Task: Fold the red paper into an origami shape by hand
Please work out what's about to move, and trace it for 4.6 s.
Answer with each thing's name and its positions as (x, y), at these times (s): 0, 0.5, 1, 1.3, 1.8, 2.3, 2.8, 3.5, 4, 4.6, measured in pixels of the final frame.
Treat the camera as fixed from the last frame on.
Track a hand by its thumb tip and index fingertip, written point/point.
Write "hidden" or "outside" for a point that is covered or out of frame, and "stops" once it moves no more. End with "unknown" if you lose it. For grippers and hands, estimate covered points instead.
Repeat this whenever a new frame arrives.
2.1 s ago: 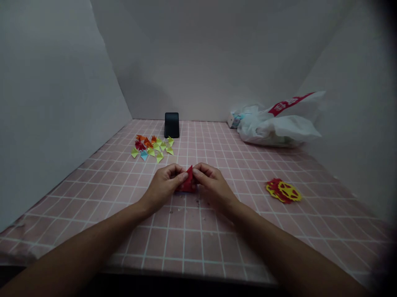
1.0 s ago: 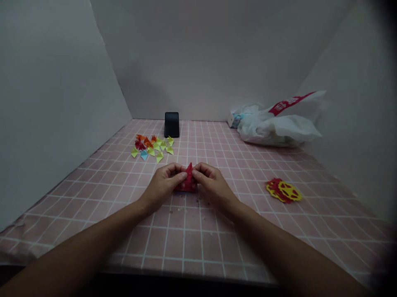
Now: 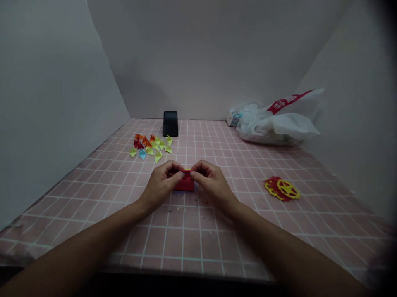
left hand: (186, 173)/(185, 174) (186, 175)/(187, 172) (186, 174)/(188, 173) (186, 175)/(187, 174) (184, 173)/(187, 173) (187, 172)/(188, 172) (186, 171)/(182, 166) (185, 172)/(182, 167) (184, 171)/(183, 163) (185, 171)/(185, 172)

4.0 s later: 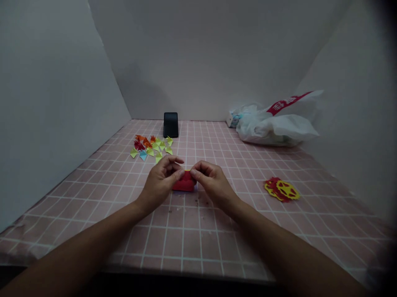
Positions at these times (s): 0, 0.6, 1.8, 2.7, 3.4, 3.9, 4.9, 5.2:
left hand: (184, 172)/(183, 164) (185, 172)/(185, 172) (184, 174)/(182, 176) (181, 173)/(180, 175) (186, 173)/(180, 163) (187, 172)/(181, 159) (183, 166)/(184, 161) (186, 171)/(185, 170)

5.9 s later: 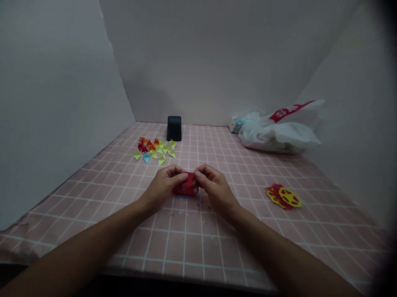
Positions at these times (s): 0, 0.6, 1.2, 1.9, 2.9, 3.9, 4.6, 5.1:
left hand: (191, 176)/(185, 177) (191, 175)/(191, 180) (191, 175)/(191, 179) (192, 176)/(187, 180) (192, 179)/(190, 176) (194, 182)/(191, 183) (194, 178)/(190, 181) (194, 178)/(187, 182)

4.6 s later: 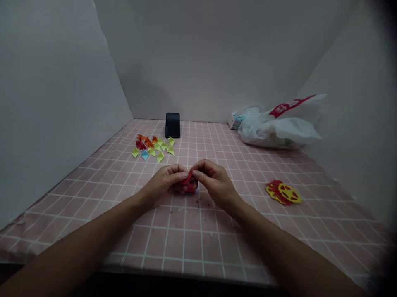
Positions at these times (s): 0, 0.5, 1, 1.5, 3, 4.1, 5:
right hand: (191, 172)/(192, 175) (191, 169)/(192, 177) (194, 169)/(199, 180) (190, 172)/(190, 176) stops

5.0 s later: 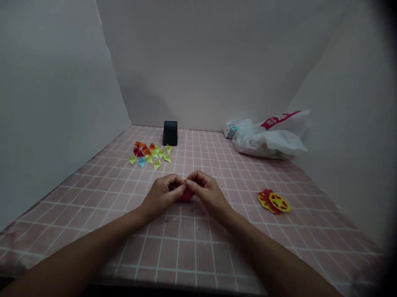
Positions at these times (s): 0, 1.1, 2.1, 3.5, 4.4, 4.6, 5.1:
left hand: (185, 186)/(185, 190) (187, 183)/(180, 189) (188, 190)/(181, 196) (187, 187)/(181, 195) (186, 177)/(183, 187) (186, 178)/(183, 187) (187, 182)/(183, 183)
right hand: (186, 180)/(188, 184) (179, 193)/(181, 199) (182, 184)/(189, 196) (188, 182)/(194, 196) (186, 180)/(188, 184) (187, 181)/(188, 183) (189, 185)/(190, 185)

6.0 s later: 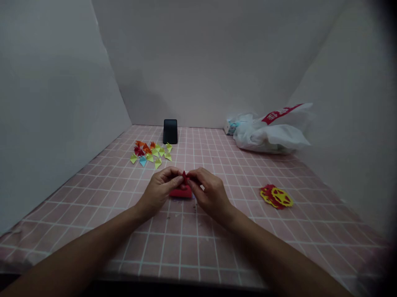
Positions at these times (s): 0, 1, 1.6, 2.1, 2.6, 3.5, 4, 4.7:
left hand: (186, 178)/(183, 176) (187, 181)/(184, 179) (182, 179)/(182, 179) (182, 180)/(185, 182) (182, 180)/(184, 182) (182, 183)/(184, 186) (179, 178)/(182, 181) (182, 176)/(179, 172)
right hand: (189, 179)/(186, 182) (185, 180)/(187, 181) (186, 184)/(182, 187) (185, 181)/(186, 183) (187, 181)/(186, 184) (189, 184)/(186, 187) (190, 176)/(194, 179) (186, 185)/(190, 193)

